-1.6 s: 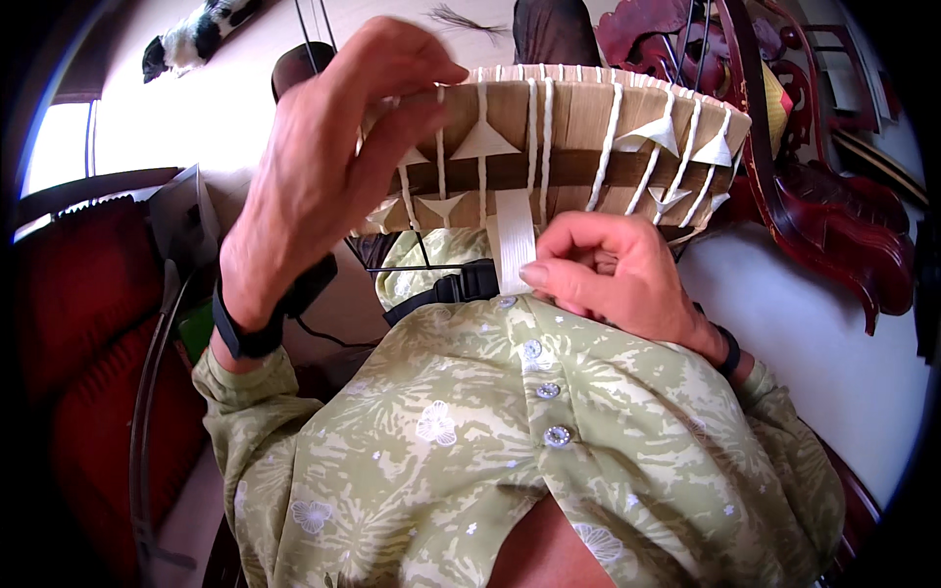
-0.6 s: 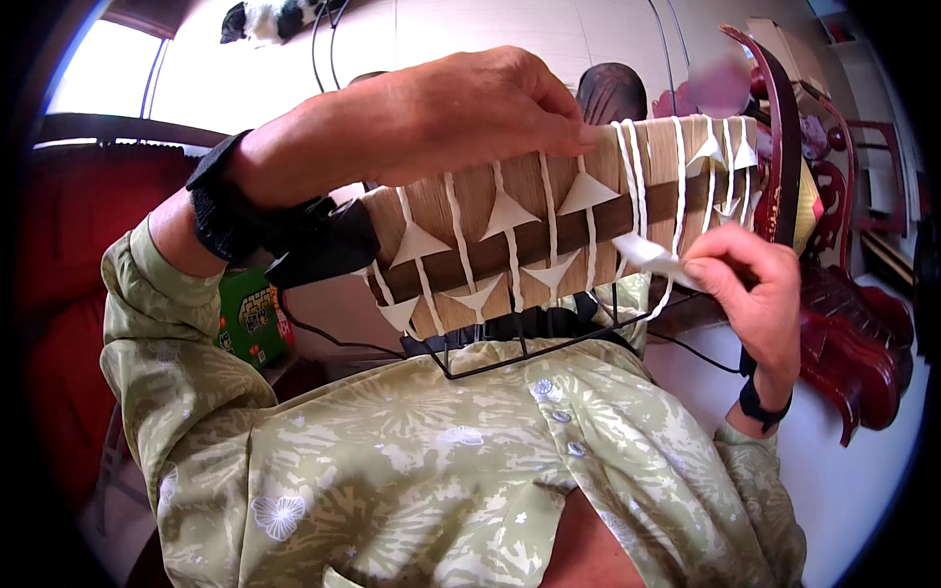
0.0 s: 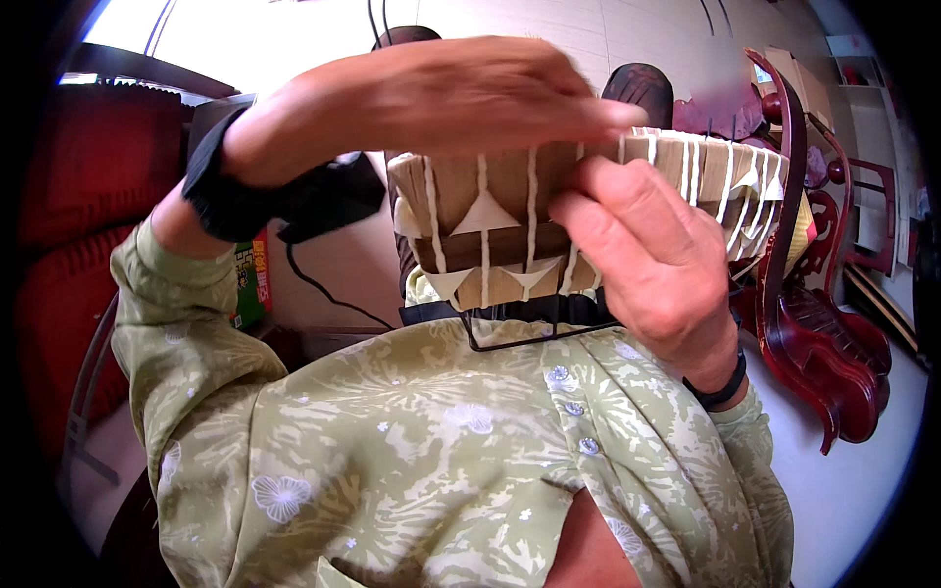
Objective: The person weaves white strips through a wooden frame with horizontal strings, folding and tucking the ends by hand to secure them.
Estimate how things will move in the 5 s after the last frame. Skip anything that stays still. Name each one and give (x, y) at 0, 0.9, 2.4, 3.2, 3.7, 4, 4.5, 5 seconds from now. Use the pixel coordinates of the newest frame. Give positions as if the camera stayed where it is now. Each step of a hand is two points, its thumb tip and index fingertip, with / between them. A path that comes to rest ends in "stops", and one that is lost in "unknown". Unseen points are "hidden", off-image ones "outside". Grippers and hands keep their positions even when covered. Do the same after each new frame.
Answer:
woven basket frame with white strings: (566, 220) (543, 228) (571, 219) (522, 189) (585, 181) (590, 179) (581, 173) (563, 168)
left hand: (610, 147)/(586, 131) (552, 178)/(561, 145) (545, 169)/(521, 171) (517, 90)/(479, 86) (650, 87)/(597, 81) (657, 93)/(601, 81) (625, 89)/(585, 79) (627, 80)/(616, 72)
right hand: (594, 242)/(578, 199) (545, 236)/(519, 201) (550, 294)/(544, 277) (641, 270)/(671, 248) (687, 182)/(707, 150) (680, 174)/(688, 140) (669, 185)/(679, 147) (658, 177)/(683, 139)

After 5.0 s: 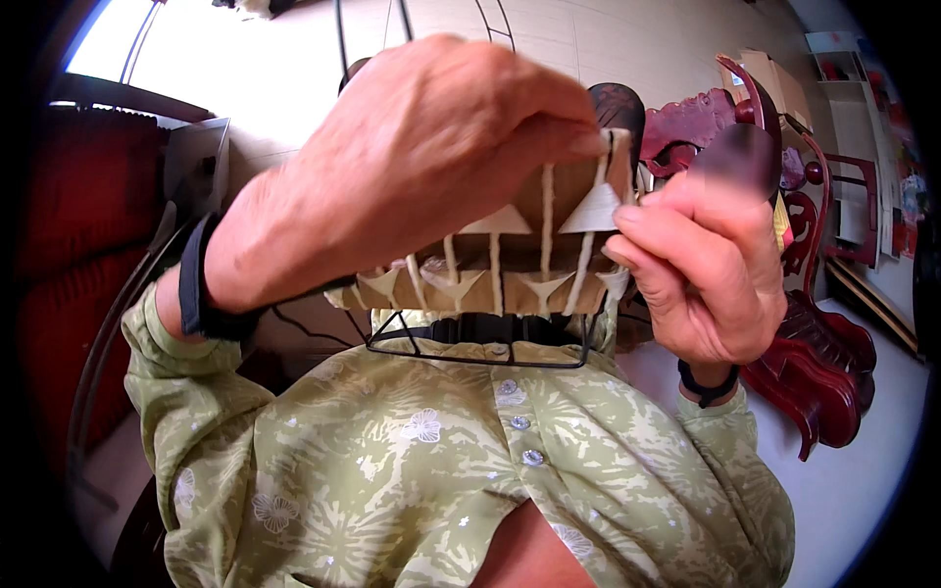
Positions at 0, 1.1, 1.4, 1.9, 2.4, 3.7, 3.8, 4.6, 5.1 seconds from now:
woven basket frame with white strings: (500, 243) (503, 263) (505, 273) (509, 263) (503, 275) (533, 263) (530, 262) (501, 252) (497, 248)
left hand: (569, 136)/(560, 123) (633, 156)/(597, 162) (605, 175)/(586, 165) (570, 160)/(562, 140) (557, 159)/(568, 141) (551, 212)/(523, 230) (547, 212)/(520, 228) (466, 201)/(468, 201) (460, 214)/(461, 213)
right hand: (602, 240)/(624, 208) (578, 303)/(593, 286) (560, 305)/(574, 301) (601, 319)/(620, 296) (594, 263)/(589, 238) (547, 329)/(568, 326) (545, 330)/(567, 326) (531, 305)/(516, 271) (524, 277)/(519, 267)

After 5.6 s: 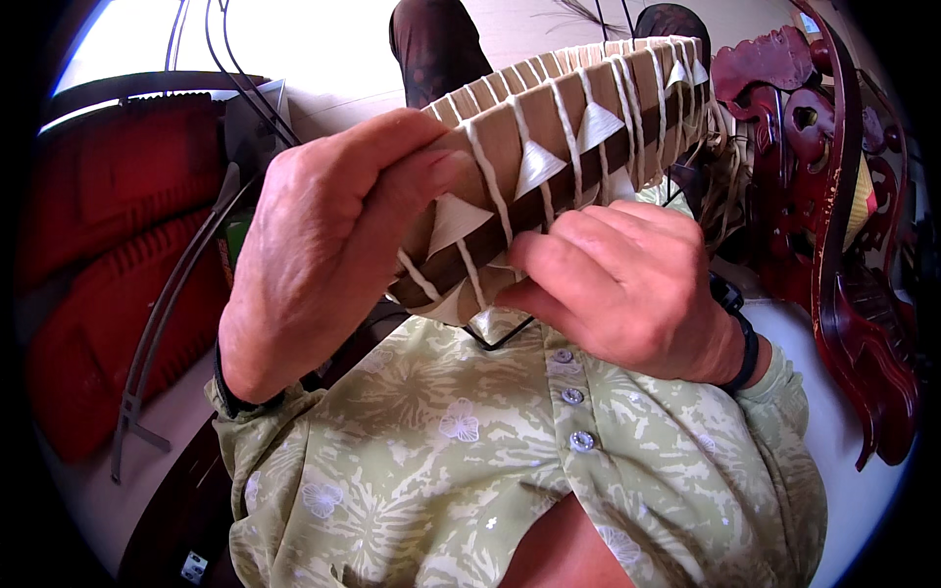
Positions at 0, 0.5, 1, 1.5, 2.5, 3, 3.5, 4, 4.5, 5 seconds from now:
woven basket frame with white strings: (544, 169) (543, 180) (529, 180) (542, 172) (547, 164) (551, 162) (556, 150) (518, 176) (523, 185) (529, 175)
left hand: (446, 164)/(442, 152) (472, 178)/(459, 172) (467, 157)/(462, 153) (475, 156)/(462, 148) (451, 152)/(442, 137) (454, 168)/(444, 142) (424, 167)/(416, 151) (379, 161)/(401, 99) (517, 129)/(509, 119) (521, 126)/(517, 106)
right hand: (543, 279)/(545, 258) (542, 280)/(553, 262) (581, 220)/(550, 174) (581, 187)/(568, 164) (554, 236)/(566, 207) (586, 226)/(592, 222) (594, 203)/(605, 171) (600, 100)/(617, 87) (564, 231)/(559, 166) (601, 224)/(572, 167)

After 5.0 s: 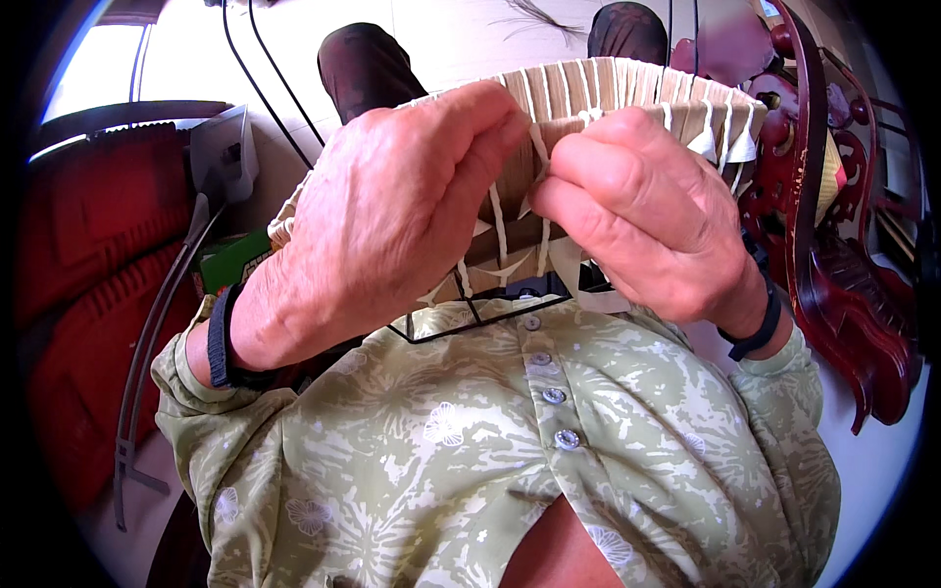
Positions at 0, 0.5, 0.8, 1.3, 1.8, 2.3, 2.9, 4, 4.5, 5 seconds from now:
woven basket frame with white strings: (515, 191) (545, 180) (584, 174) (618, 159) (634, 156) (634, 170) (639, 164) (656, 153) (663, 152) (655, 156)
flat white strip: (573, 279) (573, 279) (573, 279) (573, 279) (606, 225) (601, 248) (615, 249) (697, 282) (636, 238) (640, 239)
left hand: (504, 143)/(496, 122) (501, 143)/(495, 136) (525, 111)/(523, 115) (572, 110)/(555, 117) (583, 111)/(559, 125) (590, 116)/(573, 130) (578, 120)/(573, 119) (599, 204)/(638, 192) (605, 218)/(642, 190) (639, 283)/(648, 205)
right hand: (587, 233)/(558, 181) (585, 219)/(596, 185) (616, 193)/(642, 173) (648, 141)/(660, 131) (602, 263)/(644, 254) (605, 288)/(635, 294) (624, 288)/(654, 295) (721, 323)/(712, 290) (641, 259)/(655, 249) (637, 260)/(656, 251)

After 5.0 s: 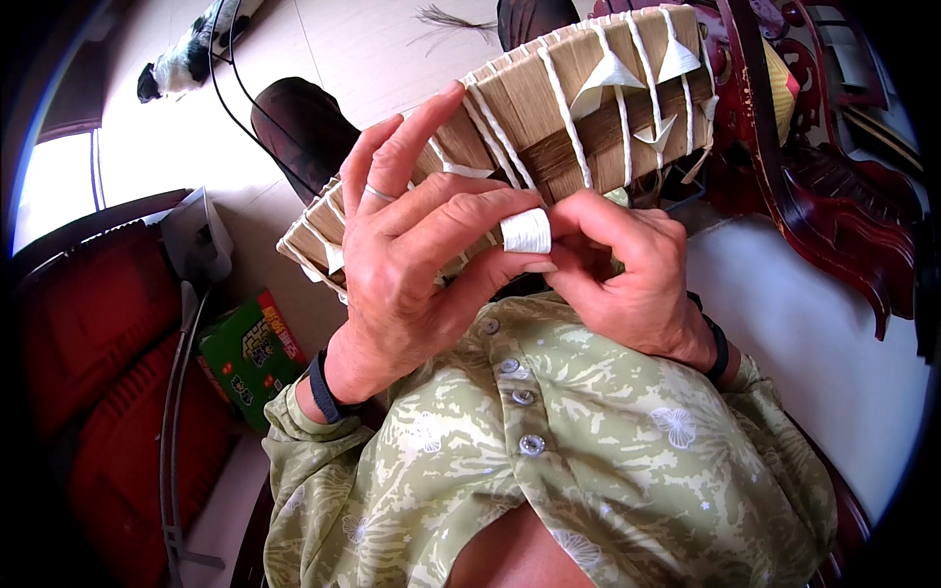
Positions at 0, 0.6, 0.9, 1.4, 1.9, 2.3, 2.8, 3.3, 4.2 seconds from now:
woven basket frame with white strings: (515, 140) (524, 143) (510, 142) (496, 133) (498, 136) (501, 127) (495, 135) (494, 139) (511, 149)
flat white strip: (525, 231) (510, 223) (494, 227) (505, 189) (503, 203) (513, 220) (525, 205) (535, 235) (542, 293)
left hand: (539, 275)/(522, 193) (499, 203)/(484, 217) (493, 216)/(469, 220) (493, 222)/(477, 205) (468, 202)/(461, 211) (491, 211)/(476, 216) (475, 224)/(479, 190) (488, 224)/(499, 191) (482, 209)/(500, 195)
right hand: (539, 250)/(551, 236) (542, 249)/(567, 238) (520, 232)/(537, 226) (520, 209)/(531, 194) (537, 205)/(542, 188) (511, 226)/(516, 181) (523, 216)/(524, 168) (495, 265)/(524, 195) (558, 227)/(542, 190)

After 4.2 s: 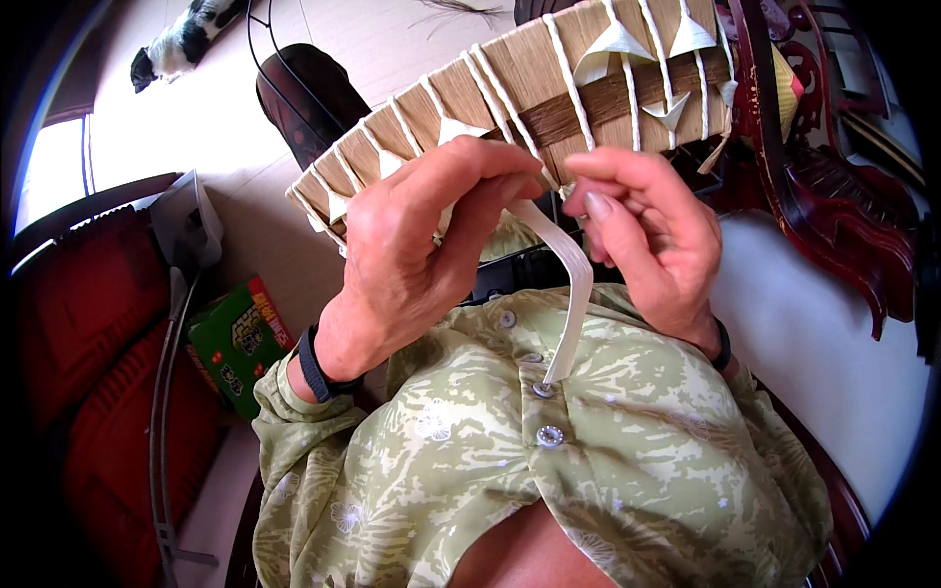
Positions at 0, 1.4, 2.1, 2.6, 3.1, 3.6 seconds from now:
woven basket frame with white strings: (522, 118) (522, 118) (522, 118) (543, 121) (552, 126) (553, 124)
flat white strip: (573, 272) (575, 197) (557, 185) (545, 205) (534, 227) (536, 227)
left hand: (505, 182)/(526, 168) (512, 193)/(529, 178) (489, 157)/(503, 136) (500, 149)/(503, 125) (517, 159)/(507, 147) (528, 158)/(515, 148)
right hand: (584, 205)/(569, 166) (570, 208)/(584, 206) (570, 188)/(569, 194) (553, 206)/(560, 201) (544, 214)/(547, 225) (551, 213)/(561, 219)

